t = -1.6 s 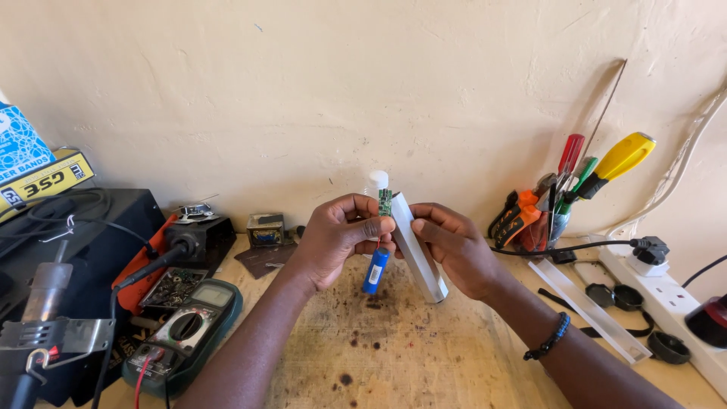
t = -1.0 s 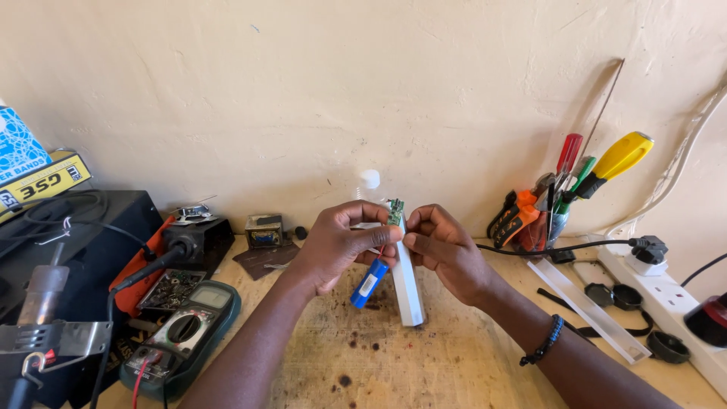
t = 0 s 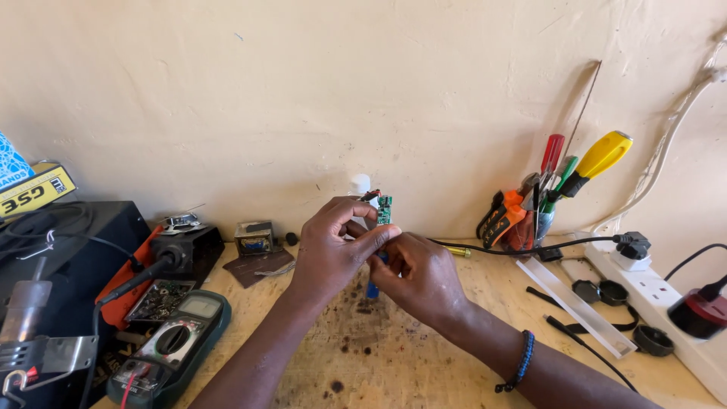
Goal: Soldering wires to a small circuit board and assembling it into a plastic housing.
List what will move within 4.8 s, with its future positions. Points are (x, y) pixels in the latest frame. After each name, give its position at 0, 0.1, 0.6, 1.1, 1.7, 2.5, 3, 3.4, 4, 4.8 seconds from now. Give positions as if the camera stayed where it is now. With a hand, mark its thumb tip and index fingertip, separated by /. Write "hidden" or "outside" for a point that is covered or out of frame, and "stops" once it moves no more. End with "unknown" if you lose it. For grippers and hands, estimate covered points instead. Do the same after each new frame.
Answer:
long silver light housing: (370, 225) (373, 231) (393, 249) (369, 254) (367, 248) (359, 239) stops
blue cylindrical battery: (374, 279) (382, 276) (408, 259) (418, 252) (426, 216) (416, 215) (414, 217) (411, 217) (408, 216) (401, 222)
small green circuit board: (384, 210) (385, 210) (405, 189) (410, 182) (418, 191) (417, 192) (415, 198) (413, 196) (409, 195) (401, 194)
left hand: (392, 225)/(376, 213) (397, 228)/(379, 217) (400, 241)/(375, 201) (400, 250)/(396, 208) (399, 260)/(396, 218) (394, 255)/(386, 215) (392, 255)/(383, 215) (389, 253)/(380, 212) (388, 251)/(380, 211) (397, 253)/(386, 211)
right hand: (369, 259)/(389, 264) (377, 255)/(393, 261) (417, 232)/(409, 242) (421, 227)/(415, 239) (449, 198)/(430, 198) (441, 208)/(419, 198) (439, 211)/(418, 201) (434, 212)/(416, 205) (428, 212)/(416, 202) (415, 221)/(407, 214)

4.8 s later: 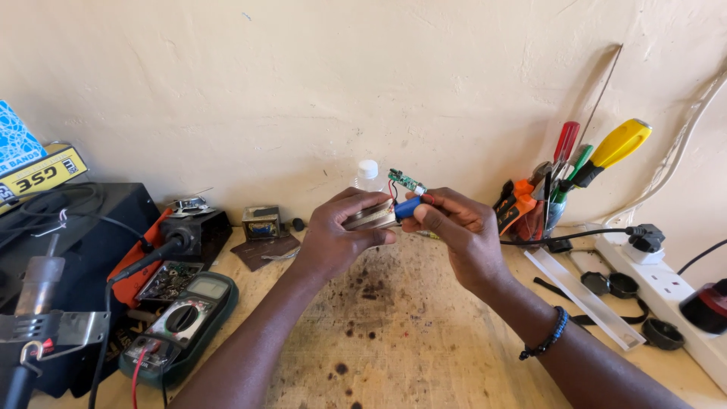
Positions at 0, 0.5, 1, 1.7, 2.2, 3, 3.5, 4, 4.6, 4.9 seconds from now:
long silver light housing: (363, 220) (359, 219) (363, 222) (363, 219) (360, 219) (361, 217) (303, 201) (254, 185) (276, 203) (358, 251)
blue cylindrical battery: (406, 209) (396, 208) (396, 205) (391, 206) hidden hidden hidden hidden hidden hidden
small green circuit board: (406, 181) (393, 177) (391, 175) (378, 179) (385, 183) (395, 185) (303, 130) (243, 119) (279, 132) (387, 191)
small round black pad: (299, 225) (299, 225) (299, 225) (299, 225) (299, 225) (299, 225) hidden hidden hidden (406, 215)
left hand: (401, 241)/(390, 198) (394, 235)/(384, 195) (394, 234)/(385, 197) (395, 233)/(382, 194) (394, 240)/(381, 197) (392, 237)/(381, 198) (322, 182)/(312, 149) (275, 163)/(253, 135) (296, 180)/(291, 154) (378, 254)/(389, 216)
right hand: (419, 209)/(411, 201) (410, 219)/(417, 207) (406, 216)/(412, 206) (404, 218)/(397, 214) (396, 227)/(391, 209) (405, 234)/(395, 206) (375, 250)/(363, 248) (290, 235)/(290, 232) (310, 256)/(303, 246) (416, 220)/(406, 210)

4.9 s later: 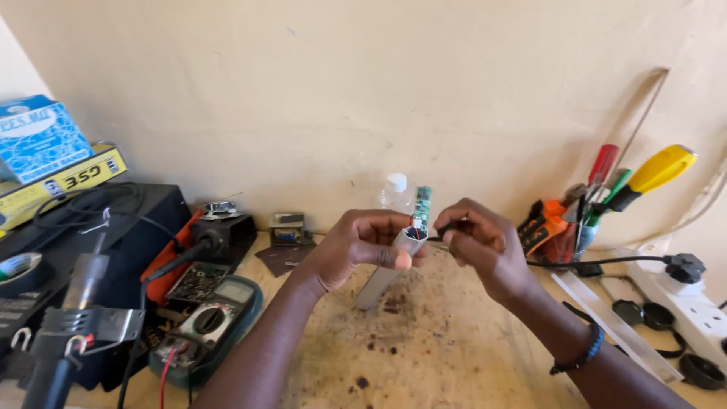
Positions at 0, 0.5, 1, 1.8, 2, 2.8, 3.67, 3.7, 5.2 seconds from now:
long silver light housing: (391, 267) (410, 255) (405, 256) (413, 254) (413, 253) (400, 252) stops
small green circuit board: (421, 208) (423, 213) (434, 214) (435, 220) (432, 221) (420, 204) (414, 201) stops
small round black pad: (438, 233) (452, 226) (455, 220) (479, 224) (474, 225) (461, 207) (452, 209) (452, 209) (446, 219)
left hand: (411, 272)/(422, 233) (425, 275)/(427, 222) (425, 258)/(436, 217) (432, 257)/(447, 231) (437, 257)/(449, 228) (423, 242)/(426, 208) (420, 242)/(419, 206) (419, 241)/(418, 207) (416, 239)/(413, 204)
right hand: (447, 237)/(437, 226) (451, 233)/(443, 221) (460, 215)/(447, 210) (438, 229)/(440, 224) (436, 231)/(439, 226) (446, 219)/(439, 195) (464, 214)/(436, 193) (464, 213)/(435, 194) (457, 219)/(433, 203)

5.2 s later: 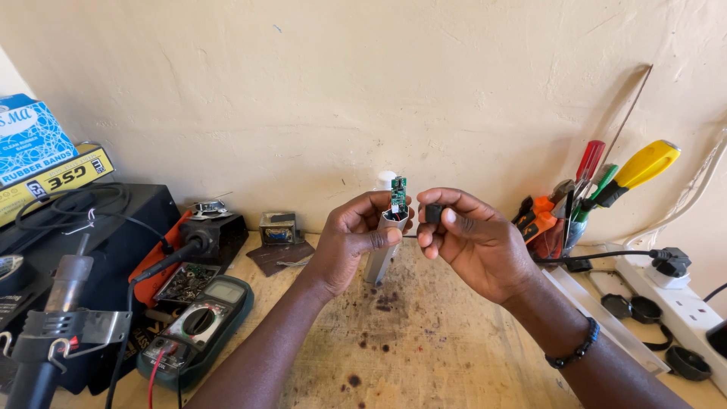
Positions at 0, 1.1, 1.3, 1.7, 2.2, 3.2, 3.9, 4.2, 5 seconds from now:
small green circuit board: (399, 194) (406, 205) (409, 203) (415, 211) (424, 220) (401, 217) (395, 221) (397, 215) (401, 205)
small round black pad: (433, 214) (435, 212) (437, 211) (431, 216) (434, 215) (439, 212) (408, 224) stops
left hand: (404, 234)/(402, 200) (412, 245)/(409, 194) (408, 243)/(406, 186) (412, 250)/(408, 196) (423, 257)/(408, 216) (401, 243)/(394, 224) (399, 250)/(391, 228) (397, 245)/(393, 222) (398, 237)/(393, 209)
right hand: (444, 215)/(422, 199) (443, 218)/(436, 198) (446, 219)/(438, 198) (440, 226)/(433, 203) (429, 225)/(429, 217) (442, 223)/(431, 204) (411, 229)/(409, 218) (411, 223)/(408, 218) (411, 217)/(411, 217)

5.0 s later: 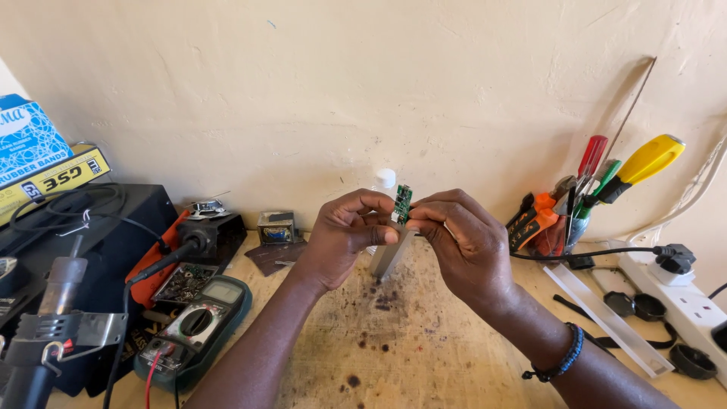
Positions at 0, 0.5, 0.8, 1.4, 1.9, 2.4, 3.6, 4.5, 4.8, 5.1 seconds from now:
small green circuit board: (402, 203) (395, 206) (386, 216) (394, 217) (395, 219) (392, 218) (421, 206) (437, 208) (433, 210) (427, 218)
left hand: (398, 236)/(394, 207) (396, 237)/(390, 211) (391, 245)/(384, 218) (394, 243)/(391, 218) (394, 244)/(391, 219) (395, 243)/(390, 219) (411, 242)/(411, 210) (414, 240)/(412, 213) (413, 240)/(412, 215) (408, 248)/(407, 222)
right hand: (411, 216)/(411, 216) (408, 220)/(406, 209) (393, 241)/(397, 221) (398, 237)/(397, 231) (397, 240)/(399, 234) (393, 238)/(398, 236) (427, 218)/(440, 165) (438, 208)/(440, 184) (435, 210)/(432, 189) (429, 217)/(426, 195)

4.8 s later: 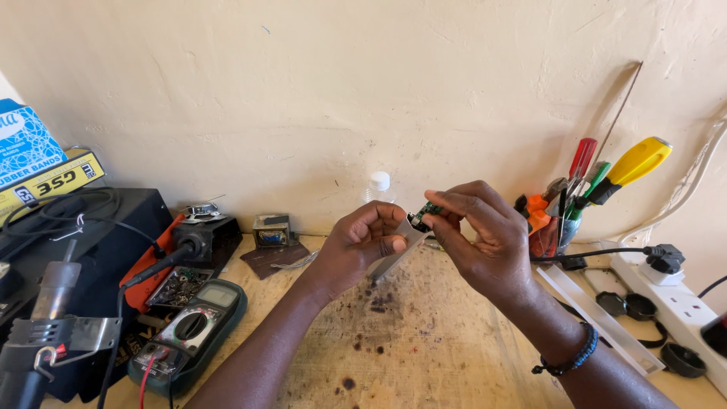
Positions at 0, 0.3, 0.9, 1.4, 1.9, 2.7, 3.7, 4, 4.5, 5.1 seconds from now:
small green circuit board: (426, 212) (420, 220) (404, 248) (401, 246) (401, 231) (401, 220) (406, 219) (410, 219) (422, 213) (432, 213)
left hand: (408, 242)/(406, 217) (402, 250)/(401, 225) (390, 269)/(392, 245) (387, 266)/(391, 242) (390, 250)/(391, 227) (395, 242)/(394, 219) (397, 247)/(393, 220) (412, 261)/(404, 222) (417, 265)/(413, 227) (426, 269)/(421, 248)
right hand: (428, 212)/(425, 191) (423, 219)/(419, 198) (414, 245)/(404, 234) (411, 248)/(400, 244) (418, 235)/(404, 224) (419, 223)/(411, 220) (417, 223)/(416, 213) (415, 225)/(417, 214) (434, 210)/(426, 206) (440, 203)/(427, 203)

